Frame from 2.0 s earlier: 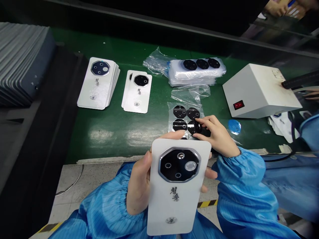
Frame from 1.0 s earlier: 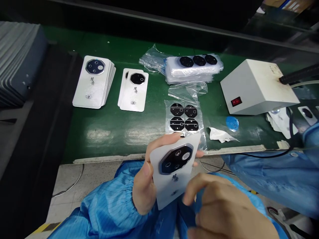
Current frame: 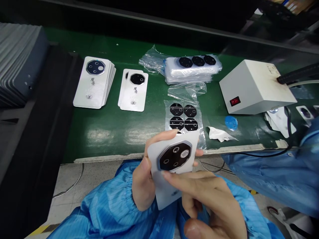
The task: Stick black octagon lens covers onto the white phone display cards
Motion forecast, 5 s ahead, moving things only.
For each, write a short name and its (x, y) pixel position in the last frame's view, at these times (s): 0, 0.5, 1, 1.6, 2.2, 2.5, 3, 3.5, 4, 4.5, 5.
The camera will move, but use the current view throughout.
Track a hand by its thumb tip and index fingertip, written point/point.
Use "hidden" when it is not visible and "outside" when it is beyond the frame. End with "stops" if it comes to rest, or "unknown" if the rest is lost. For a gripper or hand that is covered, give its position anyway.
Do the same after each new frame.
white phone display card: (172, 170) (174, 181) (164, 175) (164, 176) (162, 180) (161, 181) (164, 179) (164, 178) (159, 172) (169, 171) (170, 172)
black octagon lens cover: (191, 125) (191, 125) (191, 125) (189, 124) (189, 125) (189, 125) (189, 123) (190, 124) (192, 127) (180, 152) (173, 150)
left hand: (148, 150)/(172, 132) (150, 146)/(175, 131) (144, 136)/(161, 124) (143, 138)/(163, 120) (140, 146)/(166, 130) (141, 145)/(167, 130) (142, 138)/(167, 120) (143, 136)/(164, 117) (138, 133)/(154, 118) (154, 135)/(170, 125) (168, 152)/(174, 129)
right hand: (192, 236)/(171, 176) outside/(195, 230) unknown

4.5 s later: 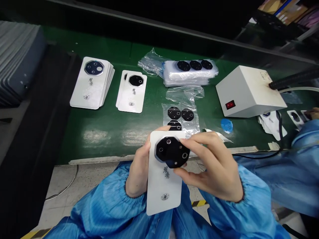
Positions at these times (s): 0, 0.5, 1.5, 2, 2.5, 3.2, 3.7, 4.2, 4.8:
white phone display card: (165, 173) (166, 173) (166, 174) (167, 176) (167, 177) (167, 183) (168, 184) stops
black octagon lens cover: (176, 153) (171, 152) (172, 152) (173, 154) (173, 154) (172, 157) (173, 158) (172, 161) (171, 157)
left hand: (152, 137)/(167, 127) (165, 153)/(172, 131) (167, 154)/(173, 131) (166, 155)/(172, 132) (167, 160)/(171, 133) (167, 165)/(172, 135) (167, 166)/(173, 135) (170, 178)/(168, 132) (171, 172)/(167, 136)
right hand: (178, 166)/(182, 142) (170, 163)/(174, 144) (174, 161)/(175, 142) (172, 166)/(175, 143) (172, 168)/(174, 143) (173, 174)/(175, 146) (173, 176)/(175, 146) (181, 185)/(186, 158) (183, 180)/(190, 164)

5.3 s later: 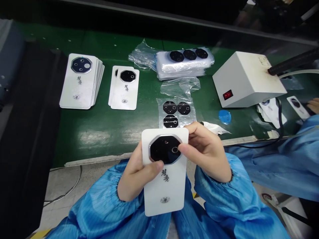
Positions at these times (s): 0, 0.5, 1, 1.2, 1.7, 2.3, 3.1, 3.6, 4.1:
white phone display card: (164, 173) (165, 175) (165, 189) (165, 191) (164, 187) (165, 186) (165, 186) (167, 188) (165, 179)
black octagon lens cover: (165, 149) (166, 148) (163, 163) (163, 164) (162, 158) (162, 156) (163, 164) (165, 163) (165, 155)
left hand: (167, 160)/(164, 140) (161, 160)/(163, 171) (159, 181)/(163, 185) (160, 182)/(160, 181) (166, 176)/(155, 195) (166, 175)/(156, 194) (166, 181)/(162, 194) unknown
right hand: (179, 144)/(181, 142) (180, 148)/(184, 145) (169, 186)/(171, 187) (170, 186)/(172, 189) (167, 178)/(171, 181) (166, 176)/(172, 180) (168, 181)/(173, 190) (183, 168)/(187, 186) (183, 152)/(182, 169)

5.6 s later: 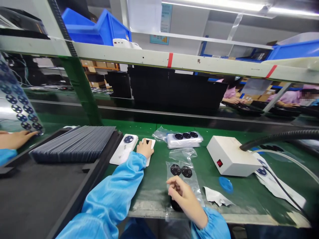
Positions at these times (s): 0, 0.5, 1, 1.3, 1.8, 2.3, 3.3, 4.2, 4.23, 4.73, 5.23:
white phone display card: (124, 149) (128, 140) (188, 199) (199, 221) outside outside outside outside outside outside outside
blue protective film: (128, 139) (130, 136) (191, 179) (198, 194) (232, 234) outside outside outside outside outside (239, 215)
left hand: (154, 148)/(151, 141) (136, 139)/(128, 134) (195, 193)/(184, 162) (201, 198)/(188, 172) (238, 237)/(218, 198) outside/(250, 231) outside/(258, 229) outside outside outside outside
right hand: (167, 188)/(166, 185) (171, 196)/(169, 195) (201, 182)/(201, 171) (210, 199)/(201, 187) (248, 232)/(243, 224) outside outside outside outside outside (263, 222)/(263, 228)

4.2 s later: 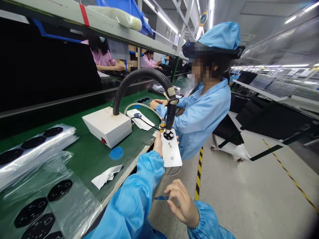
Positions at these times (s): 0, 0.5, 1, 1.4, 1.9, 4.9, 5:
white phone display card: (171, 147) (169, 148) (143, 210) outside outside hidden hidden
blue protective film: (161, 198) (159, 199) (121, 171) (111, 155) (104, 162) stops
left hand: (162, 129)/(173, 132) (161, 130)/(171, 132) (138, 181)/(150, 178) outside outside unknown
right hand: (171, 199)/(170, 201) (168, 201)/(167, 204) (130, 163)/(132, 167) (113, 152)/(111, 151) (64, 192)/(62, 182) unknown

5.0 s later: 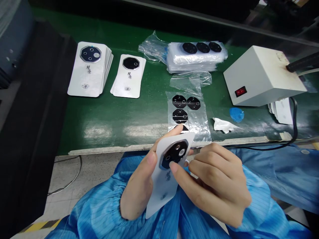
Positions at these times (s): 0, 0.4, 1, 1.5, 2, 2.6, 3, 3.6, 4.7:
white phone display card: (167, 175) (169, 178) (169, 179) (169, 179) (166, 173) (166, 178) (166, 178) (168, 181) (170, 190)
left hand: (158, 147)/(175, 129) (155, 150)/(178, 133) (154, 151)/(180, 134) (154, 142)/(178, 126) (147, 134)/(163, 119) (144, 134)/(169, 120) (148, 136)/(165, 119) (154, 135)/(173, 121) (164, 147)/(185, 134)
right hand: (178, 171)/(173, 170) (179, 169)/(173, 170) (180, 169)/(173, 171) (188, 173)/(186, 173) (193, 108)/(195, 99) (192, 109)/(195, 98) (192, 109)/(196, 98) (206, 155)/(201, 159) (190, 186)/(183, 178)

